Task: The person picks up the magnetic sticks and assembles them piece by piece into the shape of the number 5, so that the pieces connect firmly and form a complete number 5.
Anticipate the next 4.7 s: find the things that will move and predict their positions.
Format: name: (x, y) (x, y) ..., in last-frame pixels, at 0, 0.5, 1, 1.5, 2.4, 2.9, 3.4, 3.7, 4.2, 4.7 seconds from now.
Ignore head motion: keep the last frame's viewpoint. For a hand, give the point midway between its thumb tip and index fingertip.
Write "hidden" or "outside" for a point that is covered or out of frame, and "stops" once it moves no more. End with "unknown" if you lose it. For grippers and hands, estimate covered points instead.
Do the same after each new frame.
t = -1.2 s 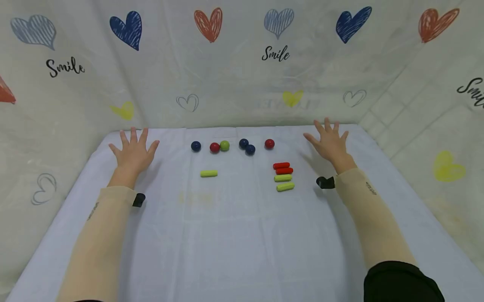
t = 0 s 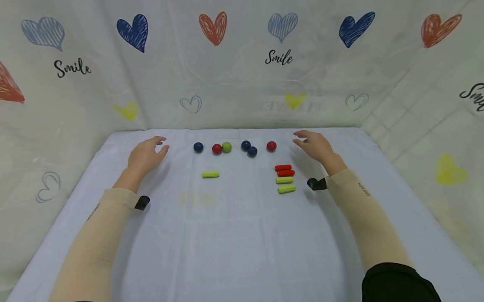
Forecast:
lime green magnetic stick: (211, 174) (211, 174) (211, 174) (211, 174) (212, 173) (213, 173) (217, 169) (220, 167) (224, 167) (225, 168)
red magnetic ball: (271, 146) (271, 146) (271, 146) (271, 146) (272, 146) (272, 147) (268, 151) (263, 158) (250, 167) (244, 168)
left hand: (172, 143) (188, 147) (210, 159) (217, 169) (215, 175) (217, 175) (222, 170) (224, 169) (228, 169) (229, 168)
right hand: (301, 139) (289, 141) (284, 143) (279, 144) (278, 146) (278, 147) (275, 152) (269, 158) (257, 167) (249, 167)

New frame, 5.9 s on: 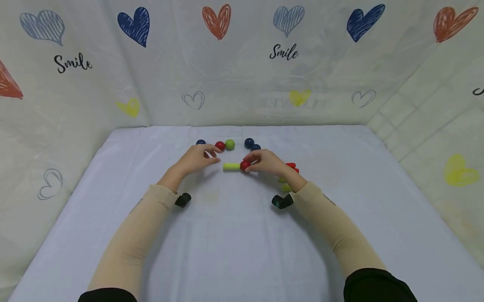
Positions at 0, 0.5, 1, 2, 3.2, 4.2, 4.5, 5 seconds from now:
dark blue magnetic ball: (200, 143) (200, 143) (200, 143) (202, 146) (210, 161) (216, 166) stops
left hand: (226, 157) (207, 145) (203, 141) (209, 144) (217, 162) (223, 166) stops

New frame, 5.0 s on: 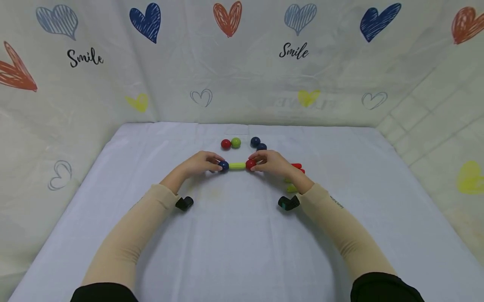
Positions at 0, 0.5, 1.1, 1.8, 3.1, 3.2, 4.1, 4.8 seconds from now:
red magnetic stick: hidden hidden (292, 167) (292, 166) (278, 160) (273, 163) (237, 176) (230, 176)
right hand: (257, 164) (268, 160) (295, 162) (299, 164) (285, 160) (281, 164) (244, 171) (238, 173)

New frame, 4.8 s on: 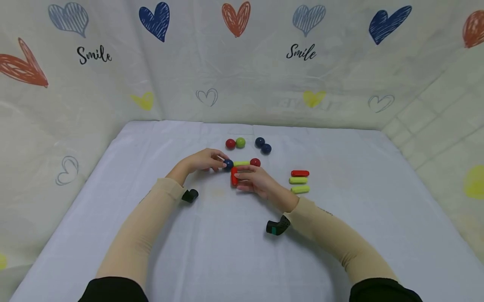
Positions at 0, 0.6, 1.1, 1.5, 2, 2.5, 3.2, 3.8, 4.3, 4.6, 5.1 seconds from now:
dark blue magnetic ball: (266, 149) (266, 149) (266, 149) (266, 149) (266, 149) (266, 149) (269, 147) (255, 163) (238, 187) (232, 190) (227, 189)
right hand: (242, 173) (236, 175) (239, 176) (256, 161) (279, 144) (274, 149) (276, 148) (262, 164) (244, 189) (238, 193) (234, 191)

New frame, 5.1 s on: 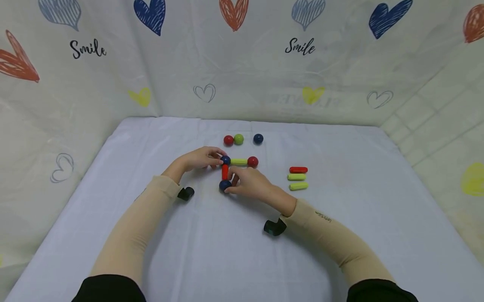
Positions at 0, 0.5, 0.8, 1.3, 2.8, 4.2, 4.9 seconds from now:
red magnetic stick: (299, 169) (299, 169) (299, 169) hidden (283, 166) (239, 188) (240, 188)
left hand: (230, 160) (230, 159) (230, 159) (228, 159) (233, 187) stops
right hand: (233, 188) (232, 187) (235, 183) (272, 168) (296, 169) (248, 190) (266, 159)

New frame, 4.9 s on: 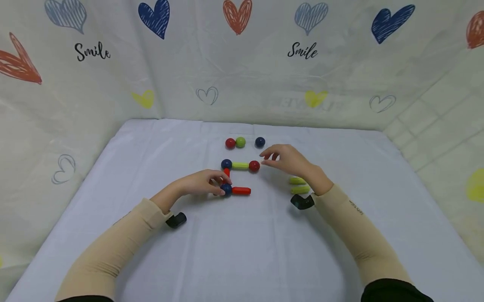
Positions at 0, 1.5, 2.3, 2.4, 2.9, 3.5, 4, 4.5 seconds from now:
dark blue magnetic ball: (260, 143) (262, 139) (260, 160) (259, 165) (262, 186) (259, 190) stops
right hand: (269, 162) (269, 139) (268, 162) (267, 167) (270, 187) (266, 192) (267, 189) (294, 179)

